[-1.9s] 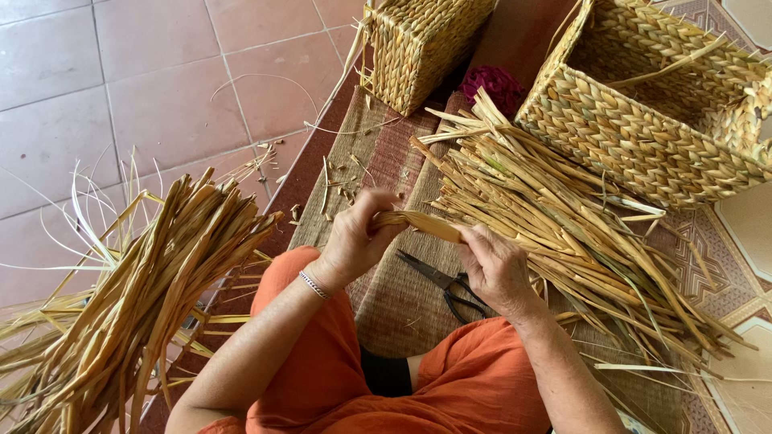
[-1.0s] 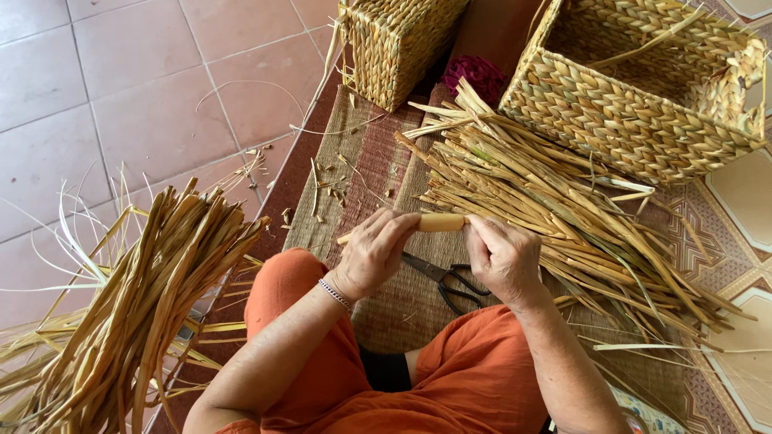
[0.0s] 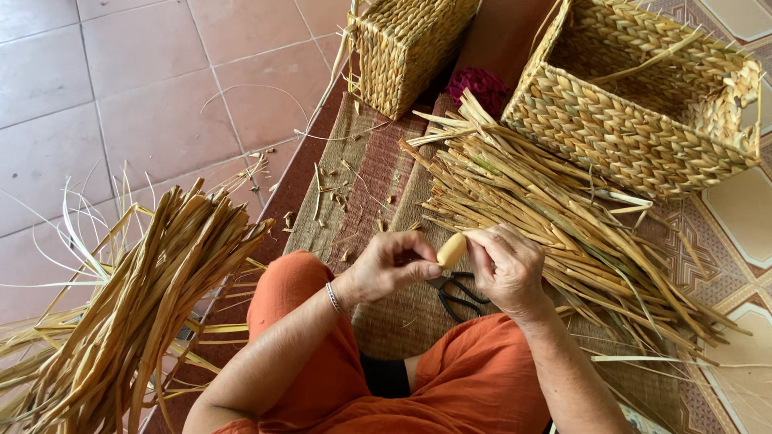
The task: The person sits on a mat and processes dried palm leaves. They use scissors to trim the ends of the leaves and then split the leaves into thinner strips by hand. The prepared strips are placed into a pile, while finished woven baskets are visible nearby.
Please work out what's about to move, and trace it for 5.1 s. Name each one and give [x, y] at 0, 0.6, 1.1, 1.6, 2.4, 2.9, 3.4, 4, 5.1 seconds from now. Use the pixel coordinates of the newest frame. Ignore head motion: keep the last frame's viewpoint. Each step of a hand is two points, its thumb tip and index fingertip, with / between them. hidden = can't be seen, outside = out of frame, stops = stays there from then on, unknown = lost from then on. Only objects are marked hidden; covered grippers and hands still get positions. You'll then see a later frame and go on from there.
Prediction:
black scissors: [446, 287] [446, 287] [446, 287] [446, 287] [446, 287] [446, 287] [446, 287] [440, 286] [418, 246]
dried leaf strip: [451, 250] [442, 255] [431, 246] [451, 227] [416, 226] [409, 217] [434, 263] [418, 289] [408, 313]
left hand: [432, 272]/[431, 269] [441, 274]/[447, 233] [431, 246]/[433, 239] [379, 213]/[385, 197] [391, 208]/[399, 199] [305, 162]/[315, 165] [338, 164]/[343, 166] [365, 185]/[372, 180] [399, 207]/[407, 212]
right hand: [474, 235]/[470, 233] [455, 239]/[452, 234] [443, 236]/[442, 235] [481, 229]/[484, 227] [436, 240]/[429, 258] [474, 260]/[469, 264] [496, 320]/[486, 344] [465, 302]/[458, 284] [413, 275]/[426, 235]

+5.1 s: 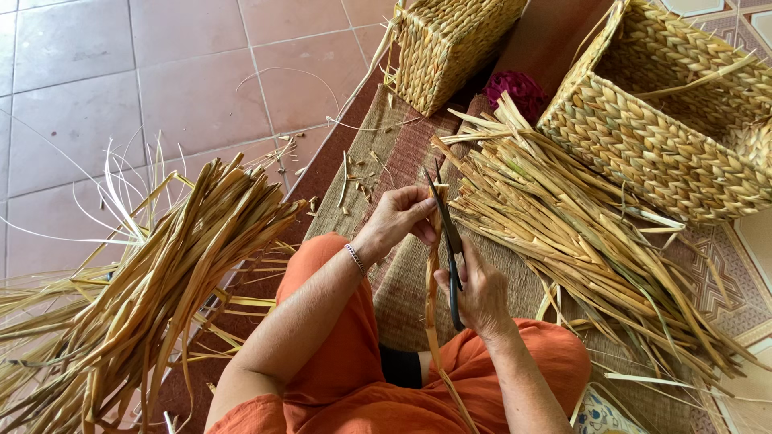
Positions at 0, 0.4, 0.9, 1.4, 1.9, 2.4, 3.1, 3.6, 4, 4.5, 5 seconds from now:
black scissors: [451, 241] [463, 246] [457, 264] stops
dried leaf strip: [431, 307] [411, 306] [408, 291] [418, 289] [433, 299] [437, 303] [426, 305] [427, 306] [425, 300] [432, 294] [434, 296]
dried leaf strip: hidden hidden hidden hidden [467, 224] [482, 235] [487, 305] [469, 311] [480, 304] [473, 294] [474, 299]
thin dried leaf strip: hidden hidden hidden hidden [488, 286] [461, 302] [461, 302] [461, 302] [461, 302] [461, 285] [512, 251]
left hand: [431, 201]/[438, 207] [412, 188]/[414, 191] [385, 163]/[397, 169] [408, 186]/[408, 174] [427, 189]/[430, 187] [409, 182]/[421, 175] [440, 213]/[438, 208] [444, 222]/[450, 209] [419, 185]/[426, 192] [410, 173]/[422, 186] [406, 177]/[415, 185]
right hand: [441, 269]/[455, 232] [444, 262]/[457, 243] [460, 279]/[451, 260] [499, 216]/[503, 217] [449, 213]/[462, 211] [464, 229]/[470, 218] [450, 233]/[458, 230] [455, 229]/[459, 233] [460, 249]/[461, 252] [449, 294]/[451, 285] [486, 254]/[484, 253]

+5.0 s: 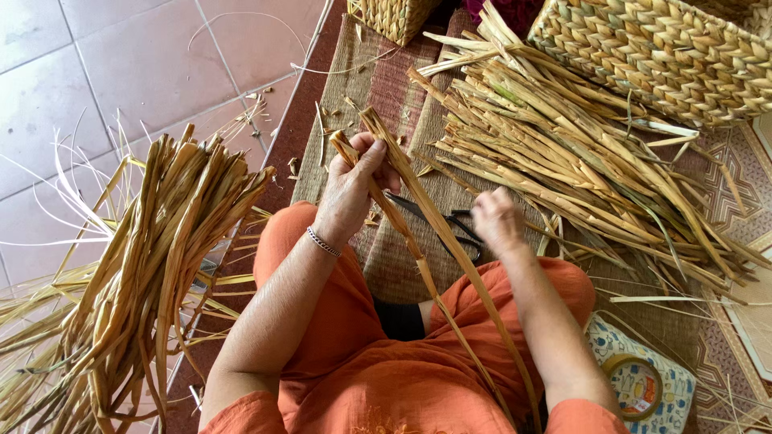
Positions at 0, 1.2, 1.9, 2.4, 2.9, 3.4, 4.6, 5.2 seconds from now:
black scissors: [446, 223] [437, 203] [438, 209] [435, 232] [438, 240] [438, 240] [430, 237] [440, 218]
dried leaf strip: [422, 265] [414, 281] [407, 287] [426, 268] [425, 286] [425, 273] [415, 280] [419, 278]
dried leaf strip: [464, 263] [447, 283] [446, 291] [442, 286] [439, 300] [443, 285] [444, 296] [444, 295]
thin dried leaf strip: [501, 207] hidden hidden [508, 221] [503, 214] [459, 204] [398, 234] [405, 240]
left hand: [376, 142]/[388, 149] [398, 159]/[405, 163] [404, 167]/[408, 184] [372, 146]/[381, 152] [364, 144]/[387, 160] [387, 159]/[389, 145] [386, 160]/[400, 156] [399, 163]/[408, 166]
right hand: [479, 209]/[478, 208] [437, 232]/[440, 182] [431, 240]/[444, 205] [432, 240]/[436, 224] [461, 201]/[466, 206] [455, 201]/[451, 200] [448, 250]/[447, 223] [437, 239]/[440, 200]

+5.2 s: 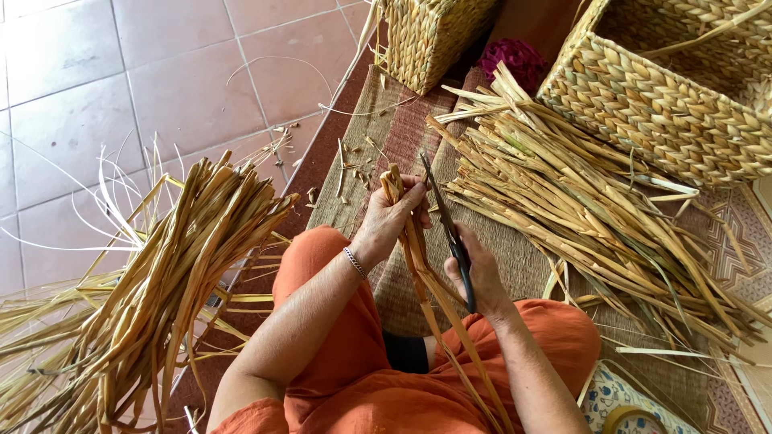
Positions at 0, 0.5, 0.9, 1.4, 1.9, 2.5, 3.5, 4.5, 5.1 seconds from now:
black scissors: [454, 237] [453, 235] [459, 246] [469, 246] stops
dried leaf strip: [428, 295] [426, 293] [420, 297] [433, 298] [427, 316] [426, 316] [429, 297] [420, 301] [418, 302]
dried leaf strip: [451, 313] [448, 311] [441, 317] [452, 319] [440, 322] [441, 327] hidden hidden hidden
dried leaf strip: hidden hidden hidden [538, 230] [484, 225] [479, 228] [469, 226] [465, 232] [455, 231]
left hand: [418, 186]/[425, 189] [422, 186]/[427, 198] [418, 191]/[418, 186] [403, 179]/[419, 187] [424, 212]/[448, 188] [426, 214]/[435, 204] [445, 230]/[448, 235] [449, 240]/[447, 224] [451, 234]/[448, 225]
right hand: [448, 260]/[452, 223] [445, 252]/[445, 234] [455, 256]/[455, 236] [509, 220]/[514, 214] [485, 238]/[477, 226] [500, 234]/[492, 231] [487, 226]/[486, 220] [484, 228]/[480, 218] [466, 227]/[462, 225]

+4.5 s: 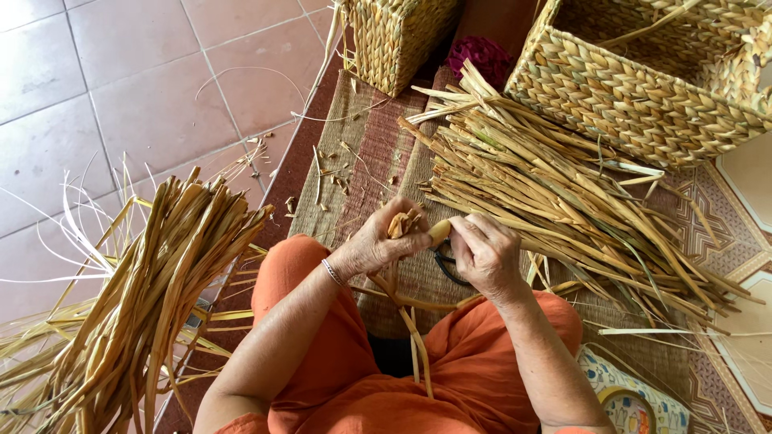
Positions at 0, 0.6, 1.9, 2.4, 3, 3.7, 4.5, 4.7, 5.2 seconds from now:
black scissors: [443, 256] [443, 256] [443, 256] [429, 241] [425, 249] [360, 237] [428, 234] [438, 241] [426, 245]
dried leaf strip: [401, 304] [399, 305] [404, 262] [396, 262] [397, 276] [394, 273] [400, 287] stops
dried leaf strip: [440, 231] [430, 231] [415, 220] [411, 256] [412, 270] [407, 262] [417, 291] [424, 293] [423, 295]
left hand: [425, 240]/[423, 225] [427, 234]/[424, 226] [359, 177]/[372, 174] [351, 162]/[362, 163] [378, 190]/[383, 188] [393, 198]/[395, 193] [396, 204]/[406, 200] [391, 195]/[396, 209] [392, 200]/[396, 201]
right hand: [459, 226]/[453, 217] [441, 227]/[436, 225] [426, 229]/[428, 222] [456, 255]/[460, 254] [430, 259]/[438, 236] [415, 266]/[426, 222] [437, 247]/[438, 226] [454, 258]/[447, 233] [474, 216]/[478, 216]

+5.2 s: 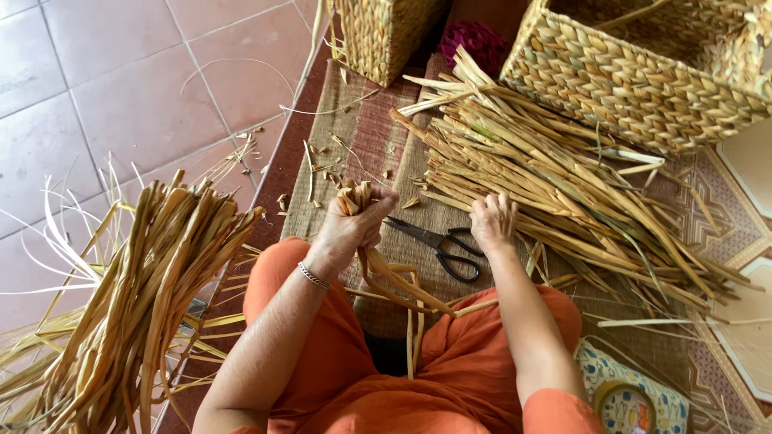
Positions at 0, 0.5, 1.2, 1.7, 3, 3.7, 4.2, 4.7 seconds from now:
black scissors: [439, 244] [439, 244] [439, 244] hidden [425, 235] [376, 236] [416, 215] [440, 239]
dried leaf strip: [396, 285] [399, 273] [398, 274] [403, 276] [389, 265] [392, 272] stops
dried leaf strip: [422, 295] [423, 287] [421, 290] [425, 291] [407, 284] [409, 288] [413, 291] [415, 297]
dried leaf strip: [501, 217] [446, 223] [425, 230] [428, 252] [392, 251] [397, 262] [399, 261] [395, 272]
left hand: [389, 200]/[393, 200] [388, 189]/[382, 174] [394, 193]/[399, 191] [386, 186]/[388, 183] [377, 175]/[380, 178] [386, 186]/[390, 187] [374, 179]/[382, 182] [356, 180]/[370, 196]
right hand: [473, 210]/[477, 210] [442, 219]/[439, 223] [413, 222]/[421, 218] [422, 227]/[411, 238] [431, 238]/[436, 229] [401, 257]/[412, 218] [420, 235]/[436, 226] [459, 245]/[461, 239]

